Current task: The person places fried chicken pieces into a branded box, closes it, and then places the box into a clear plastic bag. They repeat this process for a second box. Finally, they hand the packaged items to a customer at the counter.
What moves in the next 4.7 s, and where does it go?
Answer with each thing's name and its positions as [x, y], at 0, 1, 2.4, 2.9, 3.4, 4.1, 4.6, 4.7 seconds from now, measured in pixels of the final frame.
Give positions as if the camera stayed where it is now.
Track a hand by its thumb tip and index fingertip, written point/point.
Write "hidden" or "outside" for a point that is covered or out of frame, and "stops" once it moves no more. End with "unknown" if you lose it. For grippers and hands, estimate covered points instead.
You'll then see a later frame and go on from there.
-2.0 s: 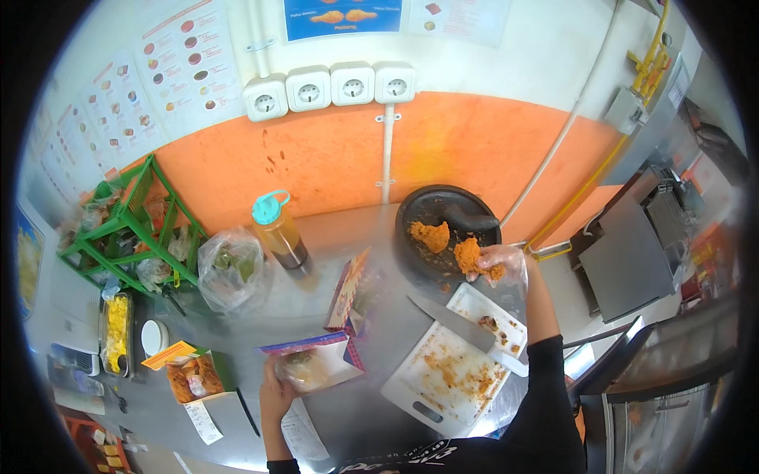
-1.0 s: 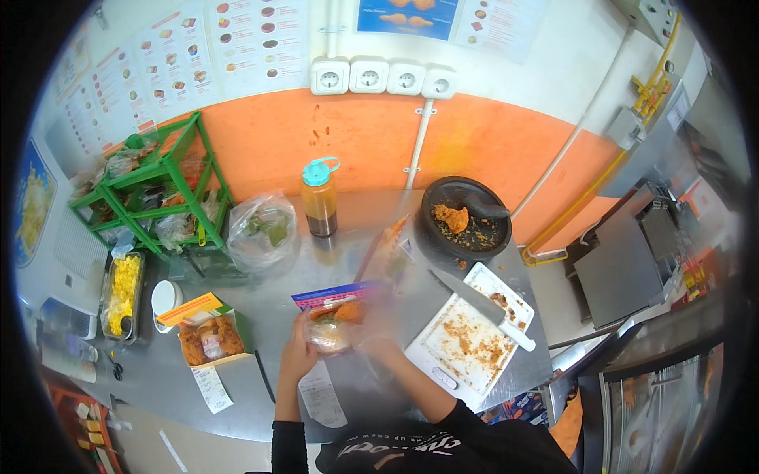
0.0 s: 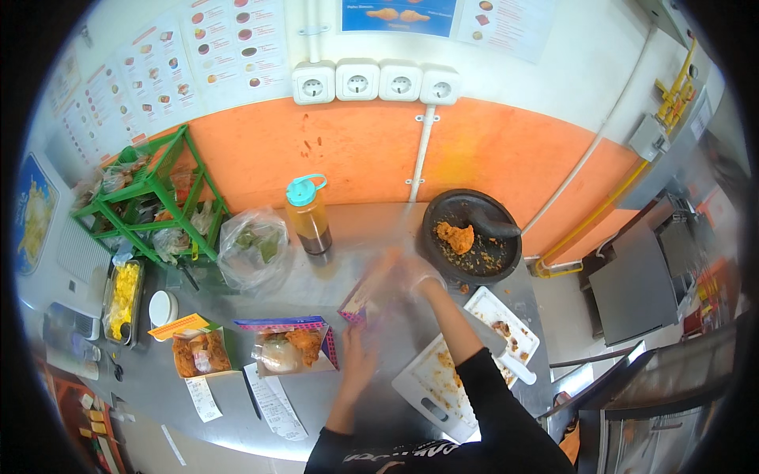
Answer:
fried chicken piece: [457, 237] [457, 237] [469, 239] [437, 329] hidden hidden [404, 321] [404, 321]
checkered purple-sided chicken box: [379, 290] [386, 312] [385, 321] [387, 321] [386, 310] [386, 319] stops
left hand: [376, 336]/[364, 320] [355, 344]/[338, 314] [356, 347]/[344, 315] [355, 347]/[345, 312] [359, 346]/[344, 305] outside/[420, 454] [182, 409]/[202, 383] [142, 380]/[155, 357]
right hand: [389, 286]/[389, 269] [387, 313]/[392, 304] [471, 235]/[457, 233] [435, 334]/[425, 320] [395, 321]/[410, 304] [358, 344]/[354, 312] [204, 398]/[197, 383] [176, 405]/[168, 391]

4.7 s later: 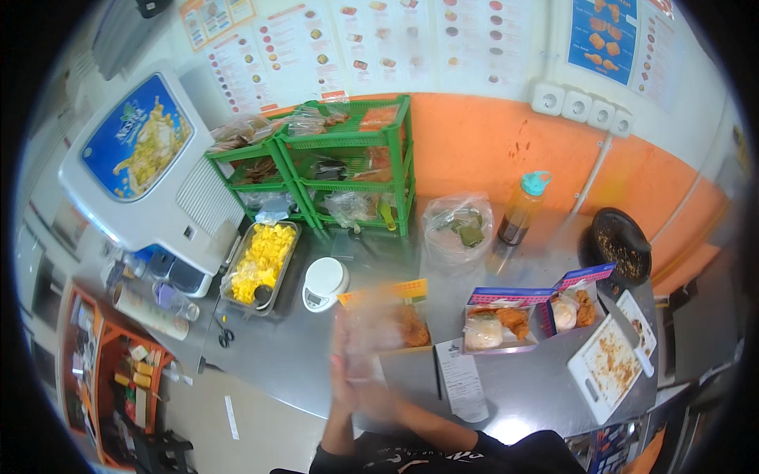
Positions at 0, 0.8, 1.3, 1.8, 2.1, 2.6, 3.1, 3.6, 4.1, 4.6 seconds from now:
yellow 'joy in every bite' box: [394, 321] [384, 324] [378, 328] [377, 322] [374, 326] [376, 335] [382, 339] [374, 337] [381, 337] [383, 335]
left hand: [318, 351]/[335, 325] [343, 326]/[366, 324] [350, 328]/[332, 308] [360, 302]/[341, 288] [338, 311]/[340, 275] [333, 332]/[344, 309] [340, 371]/[346, 352] [367, 343]/[370, 321] [371, 346]/[372, 330] [385, 379]/[386, 362]
right hand: [337, 384]/[327, 367] [429, 324]/[430, 328] [417, 315]/[442, 298] [409, 299]/[428, 271] [431, 316]/[433, 285] [433, 347]/[428, 317] [435, 373]/[424, 356] [374, 350]/[378, 317] [392, 364]/[378, 323] [393, 362]/[375, 325]

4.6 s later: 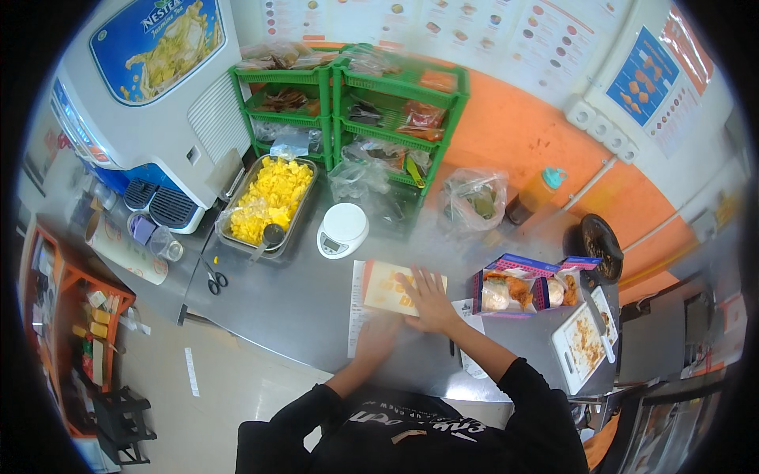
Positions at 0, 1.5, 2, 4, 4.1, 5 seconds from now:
checkered purple-sided chicken box: [508, 290] [508, 290] [496, 293] [499, 320] stops
left hand: [393, 335]/[397, 317] [374, 283]/[373, 263] [462, 288]/[457, 266] [464, 354]/[474, 333] [467, 356]/[476, 334] [490, 362]/[496, 336]
right hand: [407, 317]/[397, 278] [402, 299]/[423, 269] [536, 292]/[540, 284] [516, 352]/[515, 329] [513, 349]/[513, 326] [506, 337]/[504, 313]

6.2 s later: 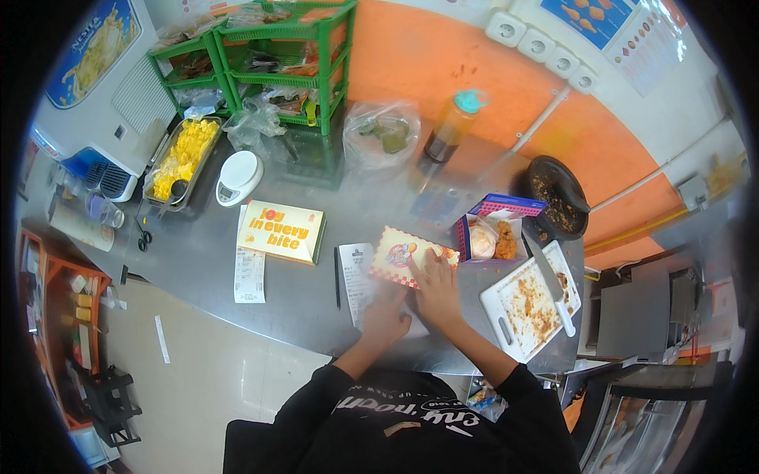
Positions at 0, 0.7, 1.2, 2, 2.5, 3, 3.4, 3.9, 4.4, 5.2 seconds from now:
checkered purple-sided chicken box: [493, 235] [493, 235] [488, 227] [488, 239] [483, 222] [473, 225] [481, 220] stops
left hand: [405, 318]/[403, 290] [420, 321]/[416, 295] [484, 216]/[460, 188] [451, 233]/[464, 209] [467, 191]/[486, 200] [443, 217]/[430, 211] [466, 234]/[465, 226] [468, 267]/[473, 243] [473, 264]/[473, 241] [473, 264]/[472, 241]
right hand: [420, 288]/[412, 259] [424, 290]/[432, 257] [518, 213]/[517, 206] [521, 252]/[524, 224] [511, 248]/[518, 220] [504, 262]/[500, 240] [484, 248]/[484, 214] [480, 243]/[477, 213] stops

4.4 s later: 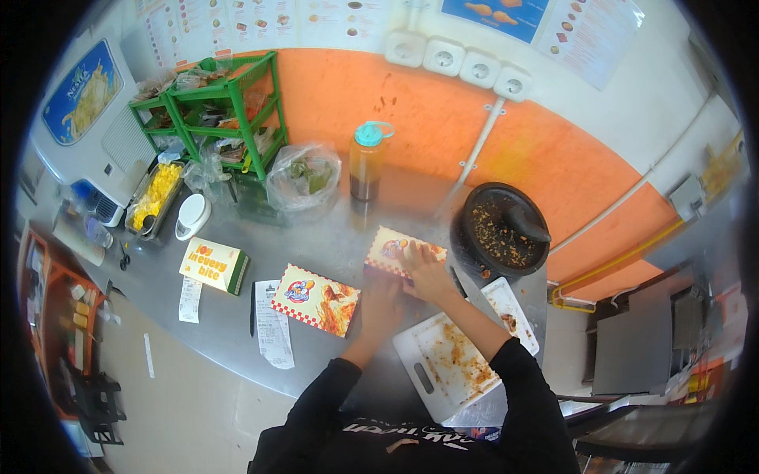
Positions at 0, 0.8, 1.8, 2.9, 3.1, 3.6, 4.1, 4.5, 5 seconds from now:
checkered purple-sided chicken box: [406, 257] [406, 256] [332, 305] [331, 318] [334, 321] [232, 278] [232, 266] [222, 261] [230, 268]
long paper receipt: [274, 325] [274, 325] [279, 324] [288, 352] [289, 348] [198, 266] [203, 272] [207, 276] [221, 267]
short paper receipt: [190, 299] [190, 299] [190, 299] [190, 299] [190, 299] [190, 299] [199, 309] [206, 317] [215, 326]
left hand: [397, 305]/[397, 280] [398, 305]/[395, 280] [271, 321]/[262, 313] [292, 323]/[298, 312] [294, 329]/[299, 317] [193, 276]/[202, 259] [198, 264]/[197, 238] [187, 262]/[206, 263] [212, 263]/[227, 266]
right hand: [405, 282]/[399, 251] [406, 281]/[399, 252] [369, 316]/[384, 310] [357, 334]/[362, 326] [357, 341]/[361, 332] [259, 297]/[272, 283] [244, 285]/[259, 282] [236, 269]/[259, 273] [262, 256]/[256, 263]

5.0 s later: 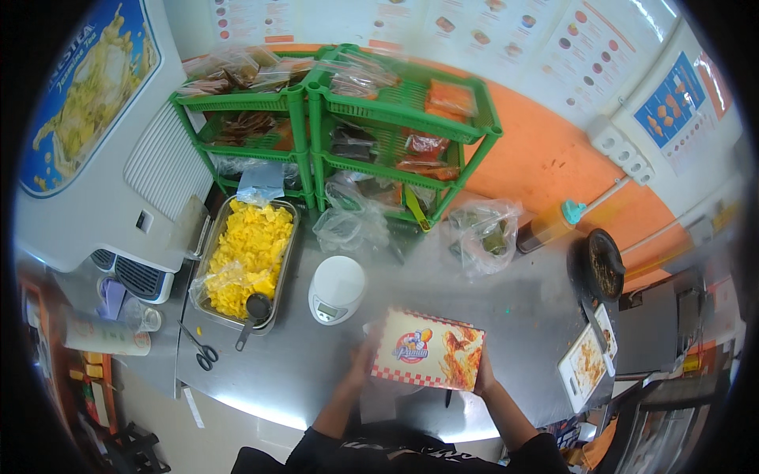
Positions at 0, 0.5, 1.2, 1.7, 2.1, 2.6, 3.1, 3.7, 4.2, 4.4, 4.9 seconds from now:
checkered purple-sided chicken box: hidden [431, 333] [252, 420] [121, 426] hidden hidden hidden [98, 258] [79, 286] [80, 273] [72, 267]
checkered purple-sided chicken box: [428, 350] [436, 367] [285, 454] [137, 447] [82, 360] [89, 278] [98, 274] [94, 278] [80, 284] [79, 289] [69, 280]
long paper receipt: [374, 338] [372, 347] [226, 455] [131, 462] [89, 389] [84, 296] [93, 285] [86, 264] [75, 269] [70, 280] [58, 262]
short paper receipt: [378, 403] hidden hidden outside [99, 405] [81, 308] [88, 289] [82, 260] stops
left hand: [370, 339]/[379, 335] [376, 356]/[379, 347] [233, 459]/[247, 441] [127, 457]/[132, 446] [75, 368]/[83, 361] [78, 267]/[90, 266] [96, 265]/[104, 257] [88, 260]/[92, 257] [75, 272]/[80, 267] [75, 282]/[74, 280] [56, 262]/[53, 252]
right hand: [484, 334]/[448, 334] [489, 345]/[448, 346] [305, 413]/[288, 421] [127, 419]/[133, 427] [76, 337]/[80, 344] [89, 272]/[96, 269] [90, 280]/[104, 277] [87, 284]/[101, 283] [78, 291]/[91, 284] [74, 294]/[85, 292] [64, 282]/[72, 284]

